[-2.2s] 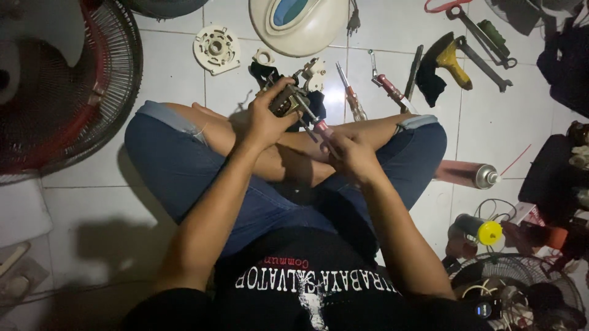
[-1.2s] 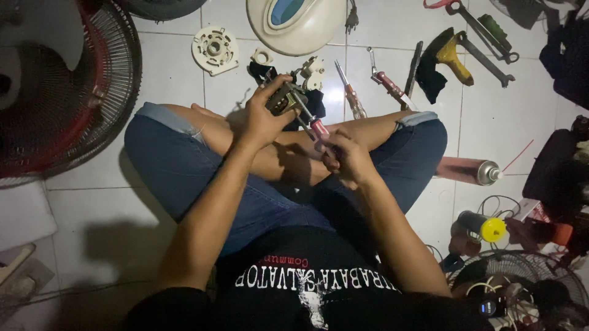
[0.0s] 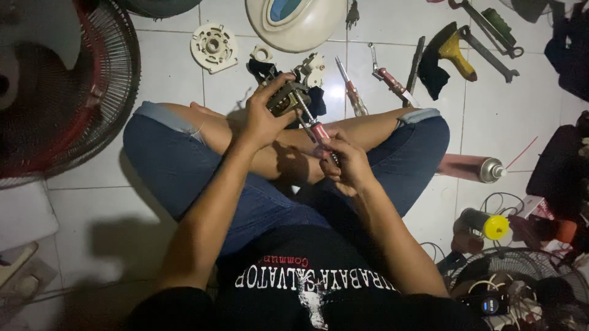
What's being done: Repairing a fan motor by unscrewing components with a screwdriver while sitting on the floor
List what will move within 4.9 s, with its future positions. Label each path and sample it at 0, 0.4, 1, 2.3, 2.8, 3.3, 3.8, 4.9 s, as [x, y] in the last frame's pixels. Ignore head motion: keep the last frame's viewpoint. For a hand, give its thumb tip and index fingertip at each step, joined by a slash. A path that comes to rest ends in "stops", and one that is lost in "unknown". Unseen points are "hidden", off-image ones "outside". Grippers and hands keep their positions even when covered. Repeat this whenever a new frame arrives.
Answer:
metal fan motor: [285, 98] [288, 102] [291, 101] [289, 94] [317, 108] [343, 100] [338, 112] [313, 105]
red and white handled screwdriver: [316, 127] [314, 123] [312, 122] [372, 125] [355, 101] [391, 87] [390, 96] [354, 88]
black cloth rag: [260, 71] [260, 71] [260, 71] [260, 71] [260, 71] [260, 71] [266, 87] [281, 73]
left hand: [303, 113]/[294, 78] [303, 117]/[291, 79] [300, 119]/[282, 69] [304, 109]/[258, 66] [321, 134]/[313, 75] [263, 73]/[262, 66] [269, 108]/[255, 107] [297, 97]/[292, 79]
right hand: [327, 138]/[326, 132] [324, 145]/[320, 127] [328, 155]/[314, 132] [350, 148]/[351, 145] [312, 137]/[333, 114] [340, 138]/[369, 65] [342, 147]/[353, 104] [321, 128]/[338, 110]

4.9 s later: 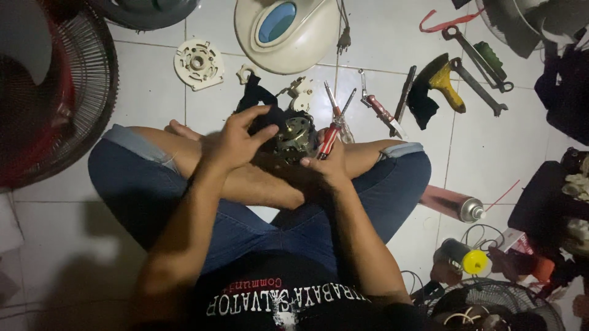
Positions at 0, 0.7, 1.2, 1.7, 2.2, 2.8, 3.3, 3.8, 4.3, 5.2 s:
metal fan motor: [294, 138] [299, 134] [297, 134] [292, 140] [284, 147] [282, 140] stops
red and white handled screwdriver: [336, 124] [340, 123] [338, 125] [328, 127] [328, 127] [305, 174] [301, 172] stops
black cloth rag: [261, 107] [257, 108] [252, 99] stops
left hand: [276, 134]/[272, 115] [268, 121]/[268, 112] [292, 146]/[279, 117] [303, 161]/[298, 119] [293, 138]/[289, 118] [280, 122]/[282, 112] [277, 124]/[278, 113] [282, 120]/[279, 110] [281, 117]/[279, 109] [277, 118]/[278, 110]
right hand: [301, 162]/[320, 144] [308, 157]/[324, 140] [302, 158]/[322, 142] [291, 162]/[313, 147] [289, 157]/[309, 133] [316, 200]/[318, 177] [313, 197]/[313, 174] [316, 193]/[314, 174] [310, 193]/[312, 172] [307, 192]/[311, 169]

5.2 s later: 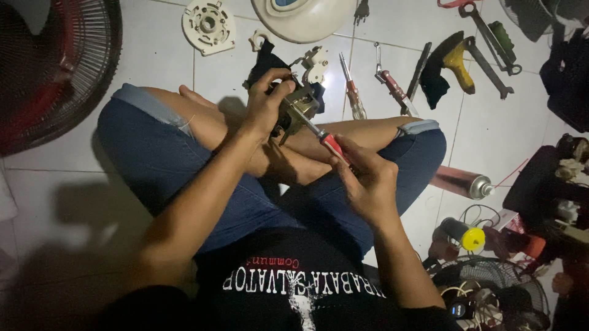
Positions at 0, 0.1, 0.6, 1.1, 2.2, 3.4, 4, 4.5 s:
right hand: [330, 160]/[335, 136] [330, 160]/[336, 138] [329, 161]/[335, 142] [332, 149]/[327, 162] [335, 155]/[333, 142] [329, 154]/[331, 141] [336, 149]/[328, 152] [345, 152]/[333, 150]

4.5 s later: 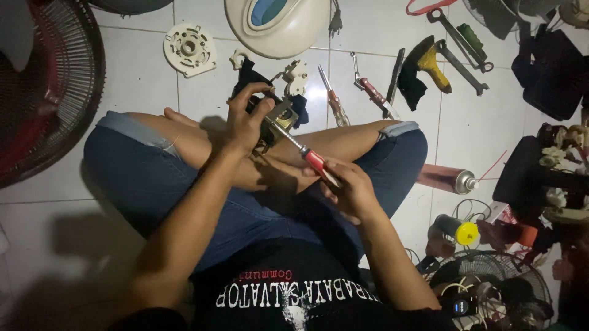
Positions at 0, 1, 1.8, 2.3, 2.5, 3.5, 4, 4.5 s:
right hand: [328, 161]/[317, 160] [315, 164]/[309, 173] [317, 163]/[313, 163] [319, 161]/[315, 174] [320, 159]/[317, 177] [320, 156]/[321, 180] [322, 152]/[325, 171] [329, 157]/[324, 169]

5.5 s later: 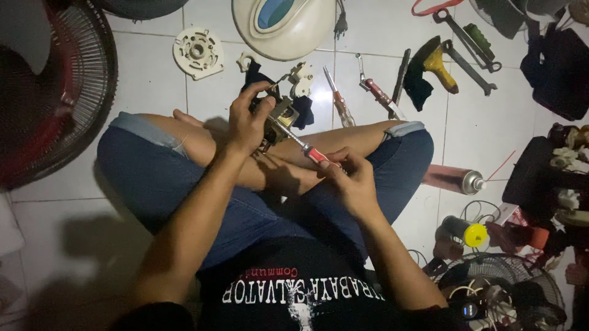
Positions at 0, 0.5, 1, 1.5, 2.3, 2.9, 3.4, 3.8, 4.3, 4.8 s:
right hand: [320, 163]/[321, 161] [321, 160]/[322, 162] [323, 157]/[324, 166] [310, 167]/[308, 162] [314, 161]/[317, 186] [326, 173]/[325, 159] [312, 169]/[322, 155] [311, 164]/[316, 148] [307, 167]/[311, 154] [310, 172]/[318, 177]

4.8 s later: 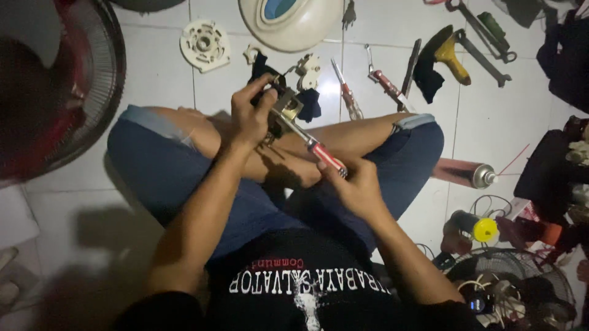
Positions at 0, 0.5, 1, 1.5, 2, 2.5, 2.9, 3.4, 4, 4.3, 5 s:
metal fan motor: [282, 109] [282, 110] [281, 108] [284, 115] [281, 114] [275, 108] [274, 112] [282, 123] [302, 141] [302, 146] [310, 156]
red and white handled screwdriver: [313, 144] [311, 146] [312, 145] [311, 147] [312, 146] [336, 137] [361, 119] [336, 123] hidden hidden hidden
left hand: [274, 94]/[274, 79] [273, 93]/[274, 76] [272, 93]/[278, 80] [279, 95]/[287, 90] [276, 94]/[283, 90] [259, 79]/[273, 81] [252, 78]/[276, 81] [265, 73]/[285, 87] [278, 91]/[303, 103] [284, 89]/[314, 104] [283, 100]/[327, 114]
right hand: [315, 165]/[323, 171] [318, 166]/[318, 163] [327, 151]/[324, 163] [319, 159]/[315, 163] [319, 162]/[318, 154] [349, 162]/[340, 156] [371, 134]/[363, 139] [346, 130]/[346, 137] [344, 134]/[339, 139] [353, 135]/[341, 135] [351, 139]/[345, 140]

